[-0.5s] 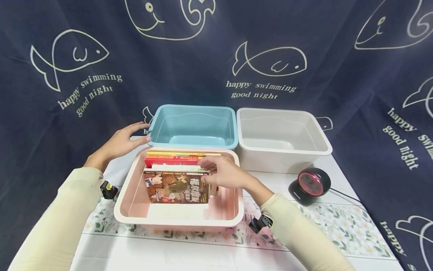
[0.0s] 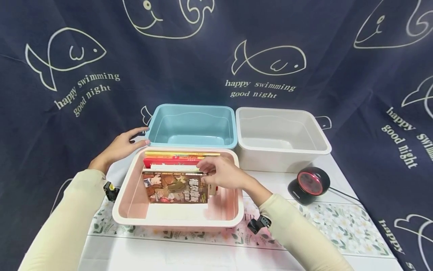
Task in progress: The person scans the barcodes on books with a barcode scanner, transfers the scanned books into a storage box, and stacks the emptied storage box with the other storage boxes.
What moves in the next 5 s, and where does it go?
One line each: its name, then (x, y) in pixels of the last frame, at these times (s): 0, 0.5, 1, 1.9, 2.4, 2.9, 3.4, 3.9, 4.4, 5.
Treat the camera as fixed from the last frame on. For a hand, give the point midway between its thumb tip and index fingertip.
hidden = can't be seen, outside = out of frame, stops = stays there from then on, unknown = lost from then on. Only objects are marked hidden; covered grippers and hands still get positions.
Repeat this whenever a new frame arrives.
brown illustrated book: (176, 187) (175, 188) (175, 191) (180, 185) (184, 168) (205, 141) (246, 139) (282, 156) (298, 193) (302, 221)
right hand: (203, 175) (202, 178) (197, 183) (205, 173) (213, 157) (238, 133) (283, 135) (323, 159) (336, 203) (336, 231)

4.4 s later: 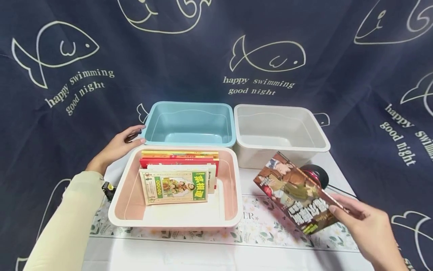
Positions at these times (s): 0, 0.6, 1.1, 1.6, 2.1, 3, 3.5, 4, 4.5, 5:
brown illustrated book: (298, 193) (301, 220) (299, 207) (286, 159) (261, 133) (203, 108) (183, 120) (179, 134) (178, 139) (182, 141)
right hand: (335, 202) (334, 229) (334, 214) (328, 162) (299, 129) (232, 99) (208, 109) (202, 127) (200, 137) (201, 140)

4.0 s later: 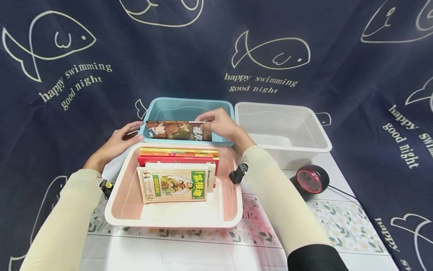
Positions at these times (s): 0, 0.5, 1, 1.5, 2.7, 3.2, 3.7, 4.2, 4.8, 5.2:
cream book with bright green title panels: (173, 185) (173, 185) (173, 185) (173, 185) (173, 185) (173, 185) (170, 194) (170, 199) stops
right hand: (202, 125) (200, 135) (201, 138) (201, 139) (206, 159) (206, 169) (204, 171) (200, 175) (193, 188) (192, 193)

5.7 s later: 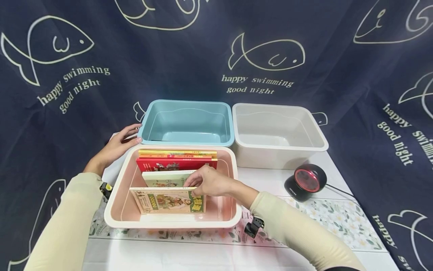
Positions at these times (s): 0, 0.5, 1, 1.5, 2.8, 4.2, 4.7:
cream book with bright green title panels: (168, 200) (170, 198) (179, 169) (214, 140) (300, 206) (285, 151) (255, 122)
right hand: (192, 194) (193, 181) (210, 155) (249, 134) (334, 212) (327, 153) (291, 119)

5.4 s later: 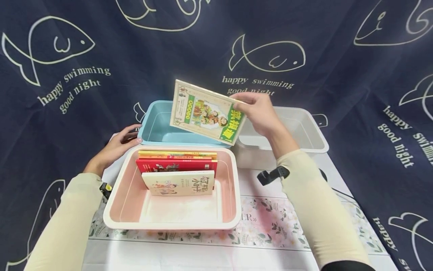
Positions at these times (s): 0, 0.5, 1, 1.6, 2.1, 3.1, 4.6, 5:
cream book with bright green title panels: (208, 113) (191, 118) (180, 133) (177, 139) (177, 140) (183, 141) stops
right hand: (236, 103) (212, 108) (200, 128) (196, 137) (196, 140) (200, 130) (198, 171) (196, 176)

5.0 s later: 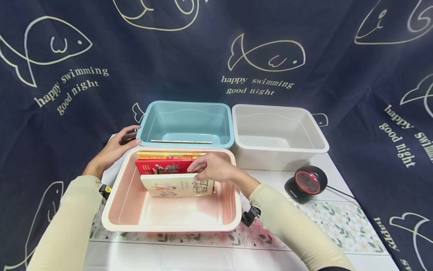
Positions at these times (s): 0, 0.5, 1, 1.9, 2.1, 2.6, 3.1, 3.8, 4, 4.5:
pale green book with cartoon children: (178, 185) (176, 186) (177, 187) (182, 173) (189, 164) (212, 149) (255, 148) (295, 189) (297, 207) (303, 231)
right hand: (195, 177) (193, 181) (193, 180) (203, 165) (210, 157) (236, 144) (284, 151) (322, 193) (320, 208) (325, 232)

